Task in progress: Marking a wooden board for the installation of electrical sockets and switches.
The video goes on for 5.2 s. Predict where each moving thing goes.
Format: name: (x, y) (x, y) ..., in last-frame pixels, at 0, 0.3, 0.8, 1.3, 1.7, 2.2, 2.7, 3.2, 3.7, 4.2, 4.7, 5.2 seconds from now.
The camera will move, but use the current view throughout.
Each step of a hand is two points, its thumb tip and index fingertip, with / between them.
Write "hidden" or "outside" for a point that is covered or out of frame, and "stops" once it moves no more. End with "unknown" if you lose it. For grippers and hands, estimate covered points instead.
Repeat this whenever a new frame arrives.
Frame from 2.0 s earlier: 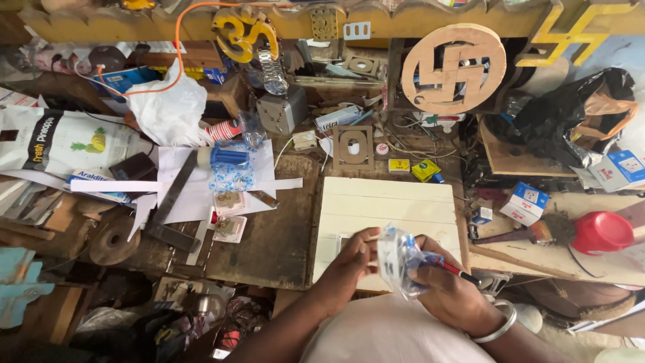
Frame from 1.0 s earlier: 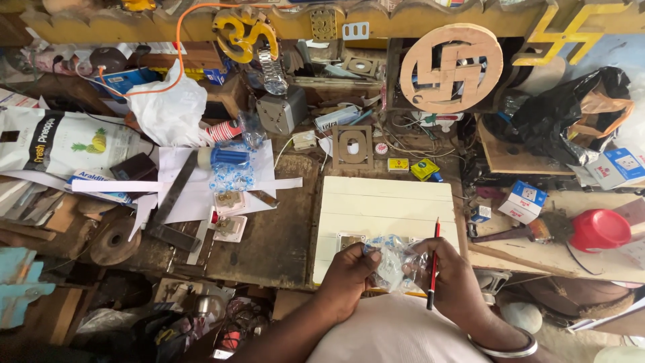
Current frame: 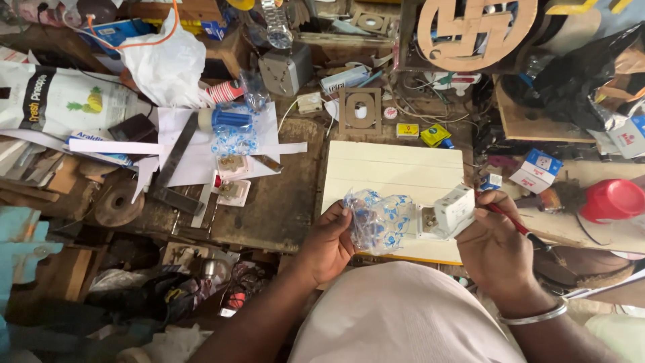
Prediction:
red and black pencil: (516, 226) (516, 222) (512, 231) (507, 229) (476, 227) (447, 241) (444, 248) (432, 250) (478, 225) (479, 216) (452, 246) (449, 248)
clear plastic wrapper with blue print: (379, 221) (370, 214) (248, 166) (243, 170) (249, 174) stops
chunky white switch module: (455, 210) (461, 211) (460, 220) (457, 221) (430, 231) (413, 254) (399, 227) (402, 229) (435, 213) (441, 219) (406, 229) (412, 239)
left hand: (346, 210)/(357, 210) (339, 205)/(348, 203) (237, 179)/(242, 175) (243, 181)/(218, 185) (347, 193)/(351, 190) (418, 279)/(426, 238) (405, 241)/(401, 224) (415, 245)/(404, 231) (366, 213)/(360, 193) (390, 237)/(383, 197) (400, 221)/(411, 226) (405, 229)/(408, 242)
right hand: (482, 213)/(484, 200) (483, 213)/(483, 199) (480, 221)/(480, 210) (477, 220)/(477, 211) (454, 228)/(453, 215) (430, 241)/(425, 232) (410, 263)/(426, 229) (403, 267)/(411, 232) (445, 232)/(454, 206) (476, 222)/(458, 201) (413, 266)/(434, 222) (408, 263)/(430, 232)

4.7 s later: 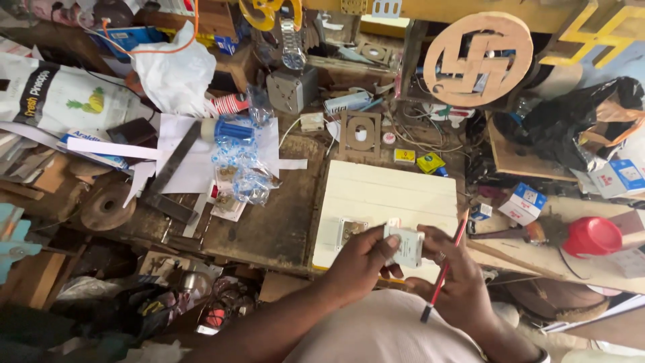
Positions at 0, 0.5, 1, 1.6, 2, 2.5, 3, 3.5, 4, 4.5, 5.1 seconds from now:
red and black pencil: (445, 266) (442, 268) (421, 241) (406, 236) (405, 236) (404, 238) (421, 244) (464, 250) (493, 266) (435, 267) (445, 267)
chunky white switch module: (403, 246) (408, 256) (404, 239) (391, 235) (390, 235) (389, 237) (384, 241) stops
slim white module with red indicator: (214, 192) (214, 192) (214, 192) (214, 192) (214, 192) (214, 192) (214, 192) (214, 192) (215, 186) (383, 251) (409, 249)
left hand: (397, 239)/(407, 244) (400, 248)/(402, 261) (339, 226)/(344, 224) (311, 226)/(315, 223) (292, 220)/(295, 217) (268, 215)/(269, 214) (219, 215)/(210, 206) (218, 196)/(210, 196) (217, 189)/(220, 189) (373, 247)/(382, 230) (405, 253)/(414, 236)
right hand: (407, 284)/(429, 242) (403, 281)/(425, 251) (405, 258)/(407, 232) (393, 252)/(394, 232) (392, 253)/(394, 230) (390, 254)/(392, 231) (398, 263)/(409, 240) (444, 258)/(453, 239) (466, 262)/(477, 251) (398, 283)/(419, 257) (407, 271)/(431, 257)

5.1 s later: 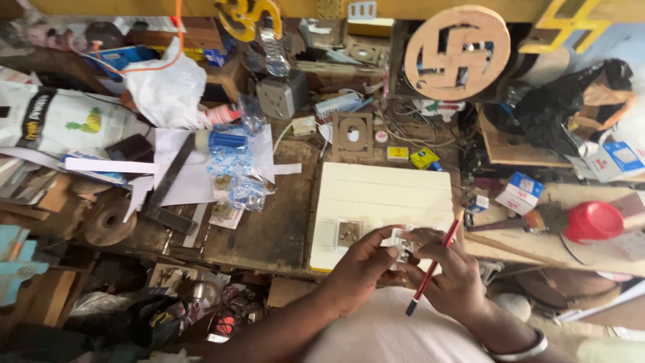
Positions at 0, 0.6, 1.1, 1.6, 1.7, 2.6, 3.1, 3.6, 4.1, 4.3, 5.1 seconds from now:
red and black pencil: (435, 261) (420, 238) (413, 237) (426, 239) (448, 239) (550, 294) (514, 314) (541, 297) (522, 293) (524, 278) (512, 287)
left hand: (396, 249)/(406, 232) (305, 223)/(307, 214) (296, 225)/(298, 218) (294, 224)/(297, 218) (290, 224)/(293, 219) (296, 232)/(291, 218) (294, 233)/(286, 217) (286, 234)/(275, 222) (280, 276)/(270, 265) (272, 272)/(264, 261) (270, 247)/(268, 238)
right hand: (399, 267)/(421, 251) (407, 249)/(410, 234) (403, 250)/(403, 233) (409, 252)/(413, 227) (428, 248)/(434, 224) (513, 293)/(534, 279) (481, 307)/(499, 292) (505, 292)/(525, 277) (486, 308)/(498, 288) (491, 290)/(503, 273) (491, 296)/(494, 268)

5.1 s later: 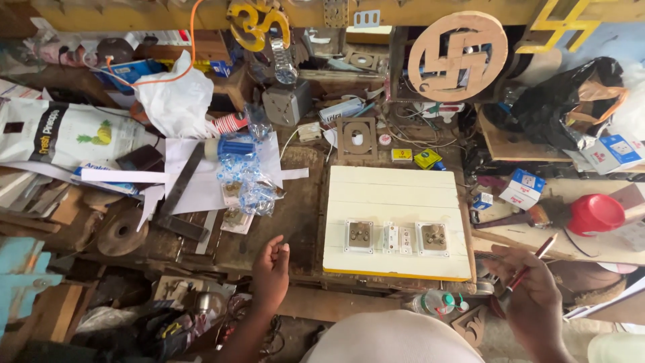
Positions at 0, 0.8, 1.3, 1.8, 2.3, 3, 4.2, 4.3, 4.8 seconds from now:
red and black pencil: (526, 270) (507, 281) (500, 254) (489, 248) (484, 244) (486, 242) (487, 244) (486, 244) (501, 197)
left hand: (287, 247)/(284, 239) (298, 228)/(294, 221) (306, 226)/(301, 218) (309, 220)/(303, 213) (447, 242)/(451, 202) (424, 251)/(451, 210) (429, 259)/(451, 212) (431, 261)/(453, 213) (330, 224)/(310, 199)
right hand: (507, 280)/(507, 253) (503, 291)/(496, 275) (491, 256)/(492, 251) (484, 245)/(484, 246) (482, 242)/(478, 243) (482, 241)/(482, 239) (481, 243)/(481, 240) (481, 244)/(482, 241) (491, 197)/(490, 198)

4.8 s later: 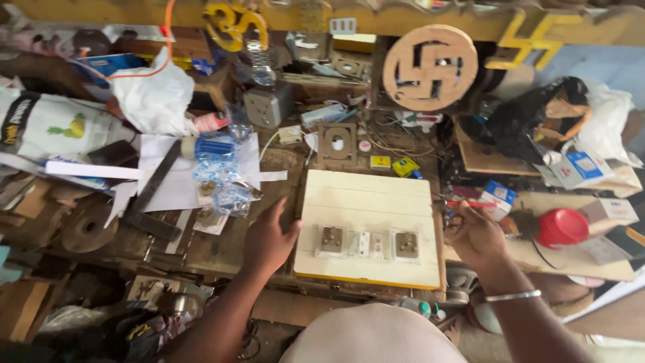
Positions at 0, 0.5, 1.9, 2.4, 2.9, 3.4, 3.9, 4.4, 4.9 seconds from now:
red and black pencil: (471, 204) (300, 177) (270, 238) (272, 238) (272, 237) (269, 227) (448, 190) (459, 251) (454, 251)
left hand: (304, 223)/(285, 197) (276, 279)/(258, 255) (311, 270)/(305, 247) (333, 253)/(331, 227) (332, 252)/(328, 231) (329, 265)/(322, 245) (276, 230)/(272, 222) (285, 224)/(282, 215) (283, 226)/(280, 218)
right hand: (462, 203)/(460, 205) (300, 185)/(299, 176) (284, 240)/(265, 237) (290, 237)/(273, 237) (291, 236)/(269, 237) (281, 234)/(273, 230) (446, 195)/(446, 186) (453, 249)/(455, 250) (449, 249)/(455, 248)

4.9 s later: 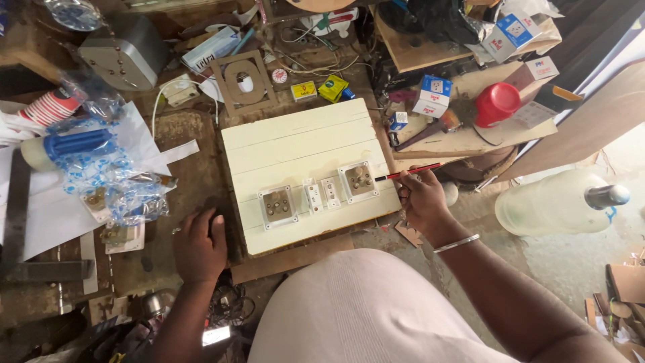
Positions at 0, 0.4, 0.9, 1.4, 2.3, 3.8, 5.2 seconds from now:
red and black pencil: (408, 171) (412, 175) (409, 170) (409, 171) (287, 126) (222, 224) (213, 226)
square white socket with brown back: (277, 206) (277, 206) (277, 206) (277, 206) (277, 206) (277, 206) (265, 212)
left hand: (220, 218)/(213, 210) (220, 217)/(212, 210) (219, 216)/(213, 210) (218, 211)/(212, 204) (189, 244)/(179, 245) (187, 250)/(185, 262) (280, 253)/(268, 234)
right hand: (404, 172)/(408, 168) (405, 174)/(407, 173) (404, 170)/(408, 166) (404, 171)/(409, 168) (291, 135)/(283, 118) (233, 222)/(217, 224) (222, 223)/(206, 225)

